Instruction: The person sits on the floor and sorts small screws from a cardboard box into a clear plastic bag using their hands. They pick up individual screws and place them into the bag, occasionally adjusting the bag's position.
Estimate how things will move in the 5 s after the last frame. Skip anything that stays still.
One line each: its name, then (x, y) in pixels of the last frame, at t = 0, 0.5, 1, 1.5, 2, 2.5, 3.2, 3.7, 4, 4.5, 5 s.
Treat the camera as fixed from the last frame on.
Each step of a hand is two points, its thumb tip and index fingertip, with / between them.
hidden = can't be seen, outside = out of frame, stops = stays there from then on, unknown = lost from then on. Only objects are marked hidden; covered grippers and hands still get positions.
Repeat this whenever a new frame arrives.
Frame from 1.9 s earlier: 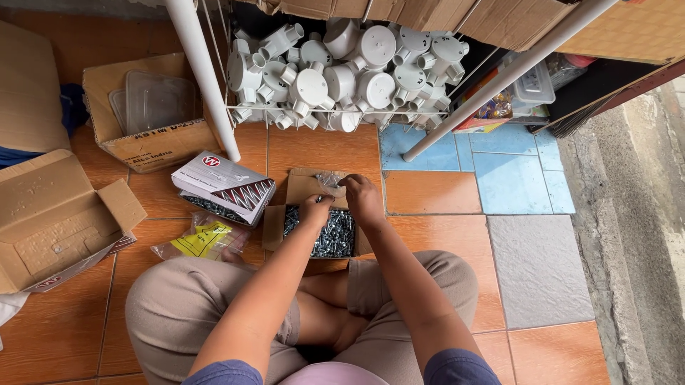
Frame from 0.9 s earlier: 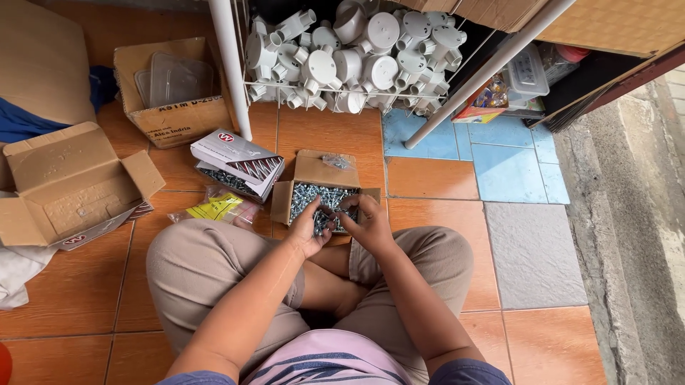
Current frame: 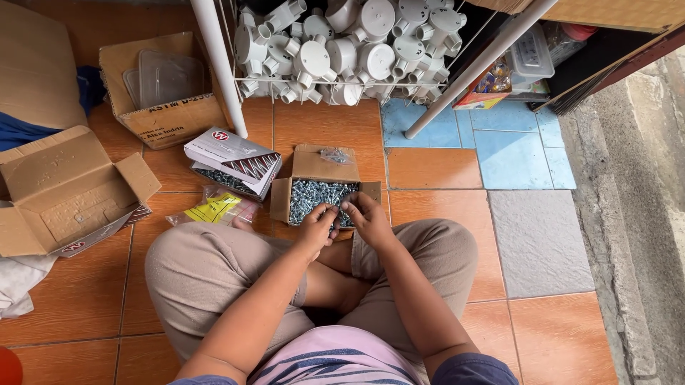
right hand: (345, 204)/(342, 204) (348, 203)/(347, 220) (346, 202)/(343, 216) (345, 206)/(343, 209) (345, 209)/(344, 206) (343, 210)/(343, 213) (334, 212)/(340, 197) (343, 204)/(341, 206) (337, 214)/(343, 196) (340, 205)/(340, 200) (343, 205)/(340, 205)

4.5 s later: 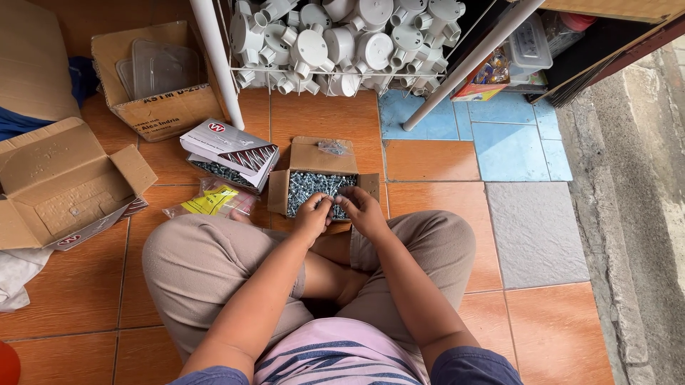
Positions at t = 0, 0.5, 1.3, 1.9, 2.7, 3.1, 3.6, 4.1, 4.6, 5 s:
left hand: (329, 198)/(334, 202) (328, 196)/(332, 200) (328, 191)/(331, 194) (327, 168)/(320, 159) (332, 161)/(329, 143) (331, 165)/(329, 151) (329, 164)/(329, 150) (329, 176)/(330, 167) stops
right hand: (339, 199)/(339, 193) (342, 198)/(339, 198) (341, 195)/(342, 188) (346, 156)/(348, 151) (350, 148)/(347, 145) (350, 145)/(349, 142) (345, 152)/(345, 147) (341, 166)/(340, 159) (341, 162)/(338, 158) (346, 159)/(338, 151)

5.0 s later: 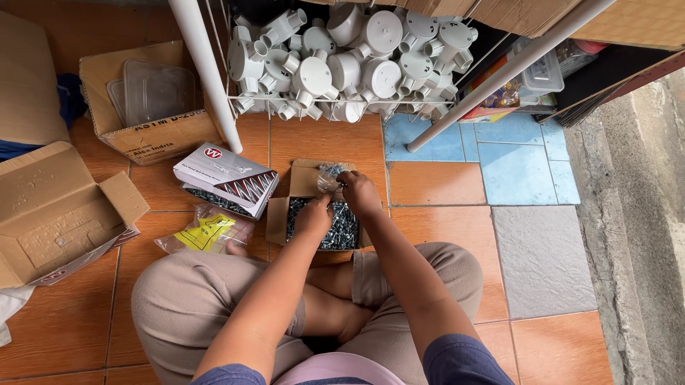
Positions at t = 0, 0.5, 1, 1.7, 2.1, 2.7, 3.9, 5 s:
handful of small silver screws: hidden (323, 212) (320, 223) (325, 249) stops
left hand: (328, 207)/(330, 197) (322, 192)/(328, 194) (314, 202)/(328, 200) (322, 222)/(330, 230) (336, 228)/(336, 234) (340, 231)/(337, 234) (336, 230)/(334, 232) (334, 229)/(336, 232)
right hand: (346, 187)/(339, 179) (349, 181)/(346, 176) (343, 220)/(341, 217) (336, 250)/(335, 239) (344, 230)/(345, 218) (337, 234)/(349, 212) (332, 233)/(348, 215) (342, 235)/(339, 228)

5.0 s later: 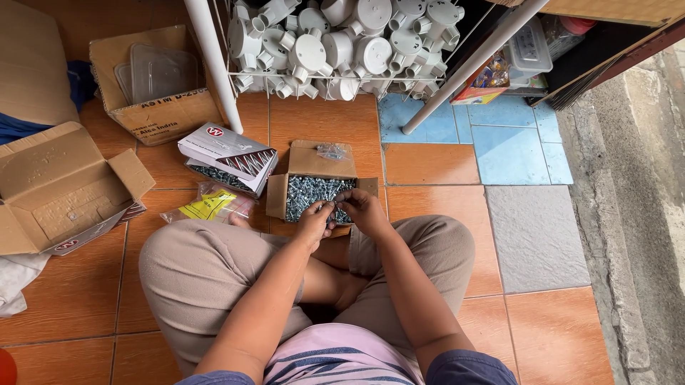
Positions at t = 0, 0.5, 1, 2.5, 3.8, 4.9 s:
left hand: (333, 202)/(334, 205) (331, 201)/(333, 204) (327, 198)/(331, 201) (331, 199)/(333, 203) (332, 199)/(335, 201) (320, 186)/(333, 197)
right hand: (340, 206)/(337, 199) (345, 205)/(342, 196) (352, 167)/(351, 161) (337, 170)/(339, 167) (347, 158)/(343, 152) (336, 209)/(331, 199)

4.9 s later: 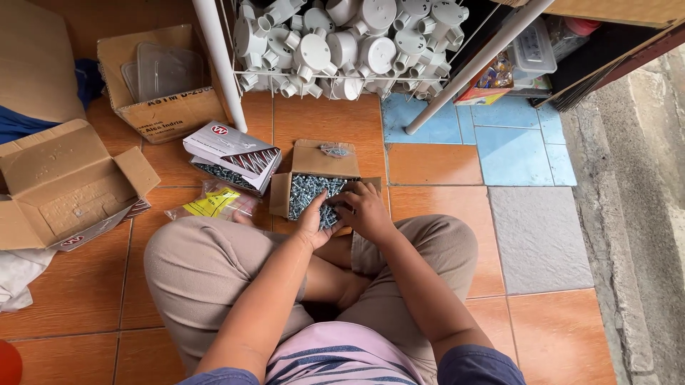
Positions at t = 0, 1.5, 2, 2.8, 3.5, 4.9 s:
left hand: (322, 186)/(334, 197) (339, 197)/(335, 201) stops
right hand: (338, 209)/(333, 199) (343, 200)/(345, 197) (346, 196)/(347, 197) (343, 204)/(345, 194) (343, 198)/(345, 199) (345, 199)/(348, 194)

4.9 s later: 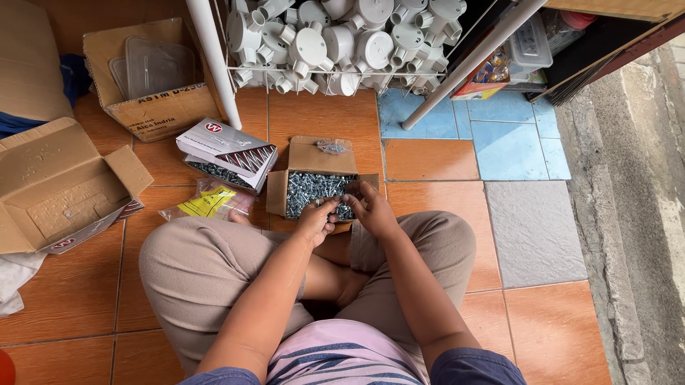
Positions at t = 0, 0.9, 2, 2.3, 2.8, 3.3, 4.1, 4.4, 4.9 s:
left hand: (340, 195)/(335, 200) (339, 194)/(333, 200) (337, 192)/(331, 197) (329, 184)/(335, 195) (328, 182)/(336, 194) (329, 183)/(337, 195) (315, 186)/(330, 192) (309, 181)/(328, 203) (328, 188)/(331, 198)
right hand: (345, 196)/(347, 191) (343, 200)/(344, 193) (348, 194)/(350, 192) (355, 173)/(354, 173) (346, 150)/(348, 148) (342, 153)/(344, 152) (335, 193)/(331, 187) (329, 203)/(326, 199) (351, 190)/(349, 192)

